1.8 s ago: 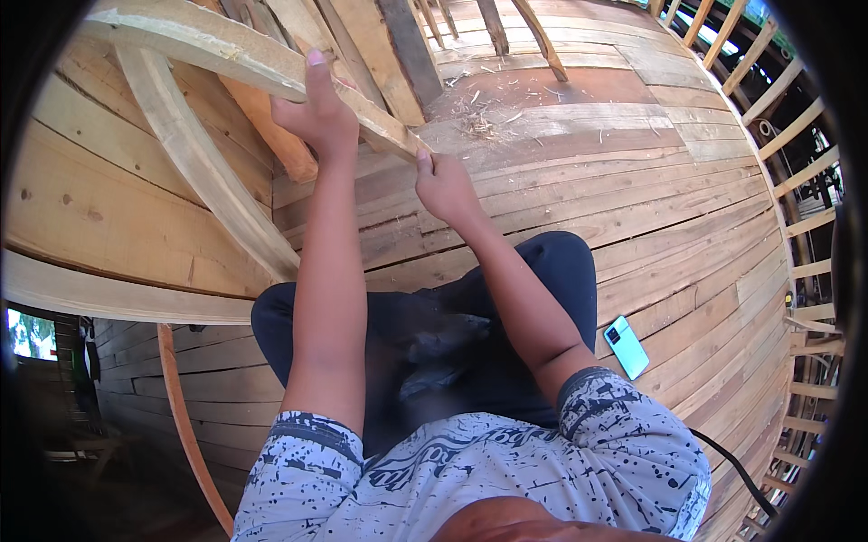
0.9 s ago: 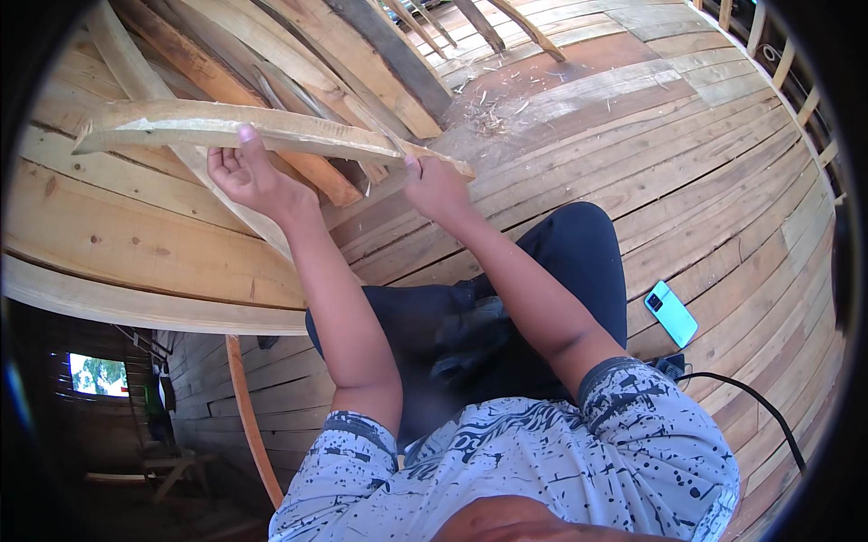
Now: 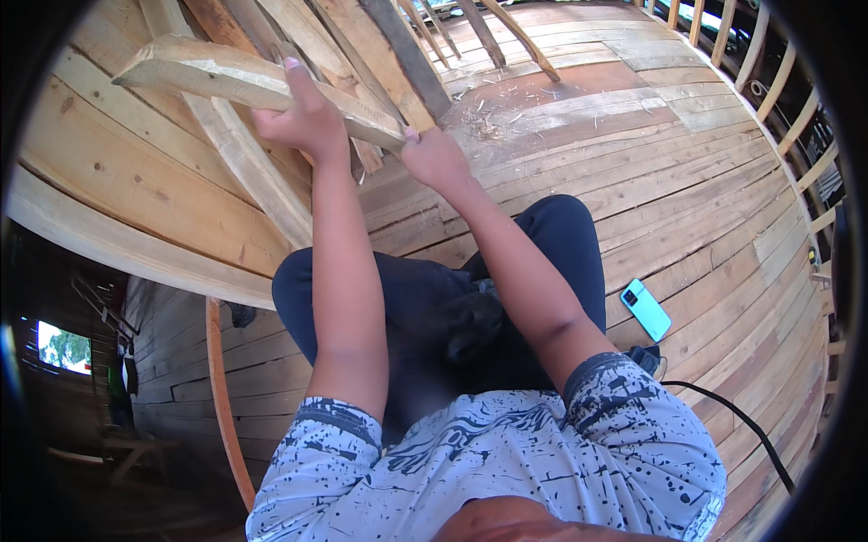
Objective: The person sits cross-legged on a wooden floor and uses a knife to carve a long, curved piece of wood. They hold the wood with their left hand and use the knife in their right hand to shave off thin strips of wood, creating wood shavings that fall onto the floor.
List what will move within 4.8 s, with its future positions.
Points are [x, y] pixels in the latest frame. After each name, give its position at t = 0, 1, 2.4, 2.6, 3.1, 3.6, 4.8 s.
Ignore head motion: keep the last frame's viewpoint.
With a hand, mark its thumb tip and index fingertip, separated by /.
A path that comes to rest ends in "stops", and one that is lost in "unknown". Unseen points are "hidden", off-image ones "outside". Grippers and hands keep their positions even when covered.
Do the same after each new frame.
long curved pale wood piece: [271, 87] [336, 136] [340, 157] [317, 168] [302, 175] [319, 178] [296, 188]
carving knife: [403, 131] [428, 129] [420, 141] [390, 143] [364, 154] [419, 149] [434, 148]
left hand: [292, 63]/[288, 71] [307, 121]/[303, 132] [355, 135]/[344, 143] [331, 141]/[319, 150] [316, 146]/[305, 159] [341, 148]/[325, 161] [320, 157]/[308, 165]
right hand: [413, 134]/[418, 154] [432, 130]/[436, 148] [440, 133]/[447, 159] [418, 138]/[427, 166] [399, 143]/[407, 171] [436, 145]/[442, 167] [444, 150]/[449, 172]

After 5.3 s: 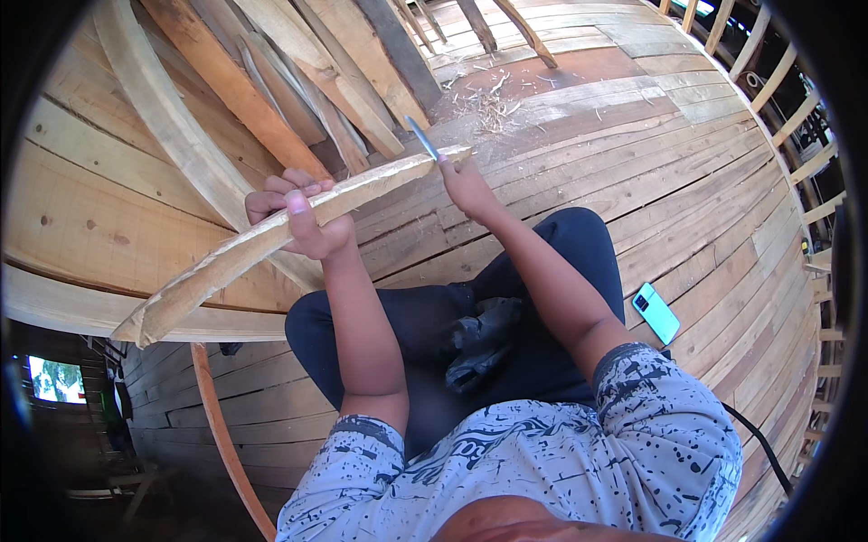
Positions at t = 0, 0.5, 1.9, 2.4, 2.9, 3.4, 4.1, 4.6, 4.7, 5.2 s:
long curved pale wood piece: [305, 217] [337, 189] [351, 184] [346, 185] [358, 183] [354, 182] [359, 175] [359, 175] [361, 169] [368, 166]
carving knife: [430, 148] [437, 146] [426, 154] [408, 157] [432, 155] [427, 156] [430, 145] [427, 150] [460, 143] [465, 144]
left hand: [292, 193]/[289, 201] [306, 178]/[299, 186] [274, 194]/[288, 192] [274, 190]/[286, 197] [286, 184]/[293, 183] [284, 179]/[291, 185] [286, 177]/[294, 184] [284, 173]/[297, 187] [288, 167]/[301, 181] [297, 159]/[305, 172]
right hand: [441, 157]/[451, 185] [447, 162]/[449, 184] [438, 166]/[439, 185] [430, 164]/[430, 190] [447, 162]/[446, 187] [443, 165]/[441, 187] [451, 156]/[449, 177] [440, 154]/[439, 179] [464, 157]/[460, 182] [459, 160]/[456, 183]

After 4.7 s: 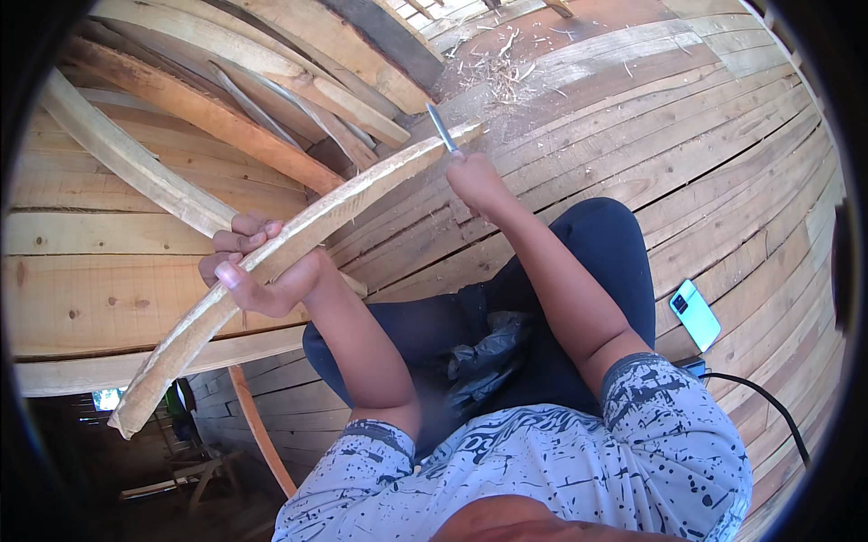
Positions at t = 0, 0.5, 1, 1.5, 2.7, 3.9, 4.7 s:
long curved pale wood piece: [296, 238] [300, 235] [290, 241] [283, 235] [273, 226] [305, 237] [255, 310]
carving knife: [448, 140] [456, 139] [448, 134] [371, 170] [397, 145] [496, 159] [373, 293]
left hand: [217, 272]/[243, 266] [219, 266]/[242, 259] [214, 260]/[240, 256] [216, 243]/[236, 244] [208, 218]/[231, 222] [219, 258]/[234, 251] [246, 292]/[253, 281]
right hand: [453, 155]/[454, 183] [447, 160]/[451, 184] [442, 148]/[445, 175] [389, 190]/[399, 212] [404, 163]/[411, 189] [497, 177]/[502, 178] [454, 278]/[441, 242]

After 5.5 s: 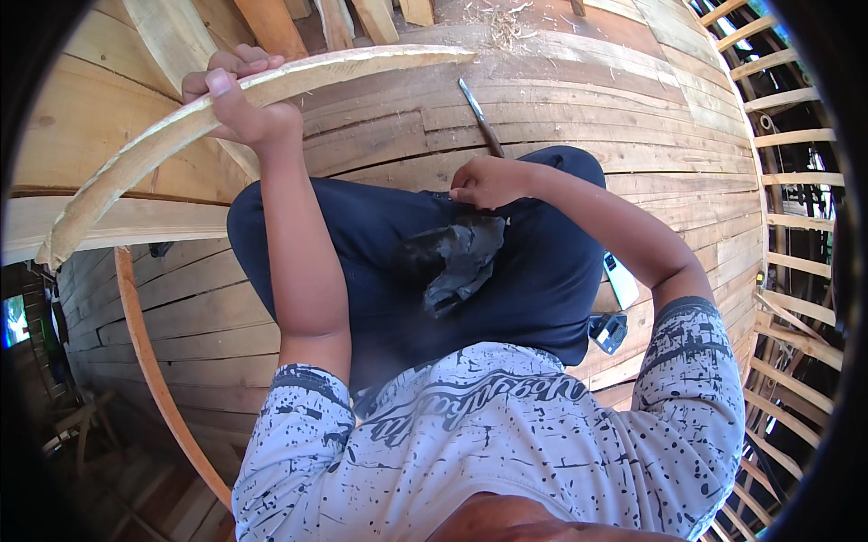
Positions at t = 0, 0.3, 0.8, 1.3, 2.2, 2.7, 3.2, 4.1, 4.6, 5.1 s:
long curved pale wood piece: [251, 91] [224, 107] [352, 7] outside outside outside outside outside outside outside
carving knife: [480, 118] [480, 118] [480, 118] [480, 118] [475, 108] [442, 53] [352, 32] [400, 43] [398, 44] [392, 49]
left hand: [221, 71]/[223, 81] [241, 70]/[241, 83] [322, 24]/[299, 7] [407, 102]/[391, 79] outside outside [157, 6]/outside outside [136, 21]/outside [133, 25]/outside
right hand: [448, 189]/[452, 182] [435, 52]/[396, 95] outside outside [472, 128]/[492, 123] [448, 70]/[453, 71] [371, 46]/[376, 68] [405, 52]/[403, 75] [394, 55]/[395, 76] [388, 57]/[390, 76]

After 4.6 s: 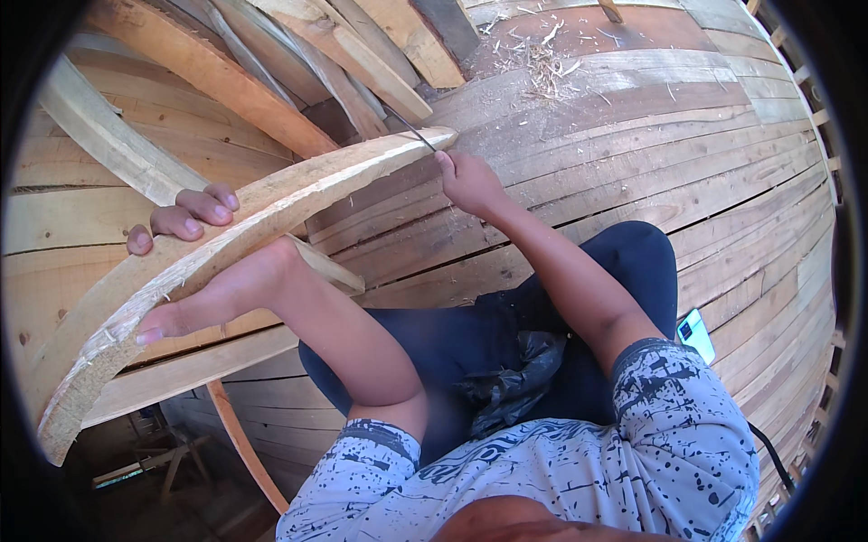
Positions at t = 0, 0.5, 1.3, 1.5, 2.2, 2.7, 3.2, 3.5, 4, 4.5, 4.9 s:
left hand: [143, 370]/[149, 242] [144, 374]/[147, 248] [147, 382]/[148, 250] [149, 385]/[150, 246] [170, 412]/[151, 246] [146, 372]/[151, 255] [149, 380]/[148, 253] [149, 381]/[147, 252] [151, 385]/[146, 252] [153, 380]/[148, 254] [163, 399]/[147, 253]
right hand: [424, 161]/[433, 178] [420, 161]/[430, 175] [429, 150]/[435, 179] [427, 149]/[437, 180] [428, 141]/[449, 177] [429, 154]/[438, 175] [428, 154]/[437, 183] [429, 157]/[439, 184] [429, 162]/[442, 181] [423, 147]/[434, 181] [422, 144]/[444, 180]

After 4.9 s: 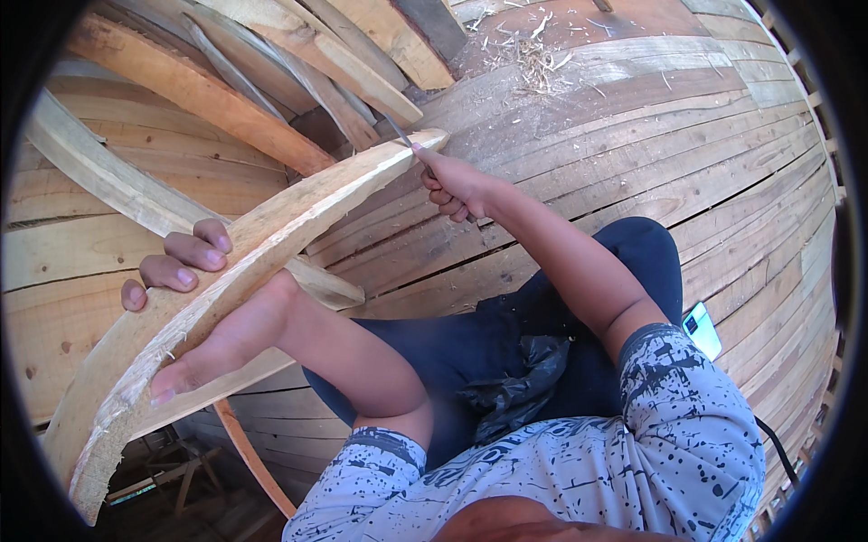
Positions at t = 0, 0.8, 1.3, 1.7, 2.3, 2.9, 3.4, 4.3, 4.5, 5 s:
long curved pale wood piece: [251, 247] [243, 248] [258, 228] [267, 227] [274, 222] [283, 210] [278, 232] [214, 160] [201, 157] [258, 50]
carving knife: [408, 144] [402, 146] [428, 137] [438, 120] [438, 120] [463, 109] [431, 141] [466, 113] [437, 112] [473, 102]
left hand: [167, 430]/[139, 284] [154, 402]/[139, 286] [158, 362]/[159, 258] [176, 378]/[174, 260] [179, 371]/[179, 252] [176, 326]/[191, 238] [193, 361]/[190, 249] [288, 98]/[205, 117] [295, 69]/[205, 85] [330, 8]/outside
right hand: [418, 147]/[442, 183] [411, 160]/[427, 183] [405, 172]/[449, 157] [412, 166]/[449, 126] [411, 155]/[433, 118] [475, 151]/[480, 127] [445, 157]/[442, 145] [465, 132]/[465, 161] [460, 126]/[459, 159] [468, 122]/[460, 148]

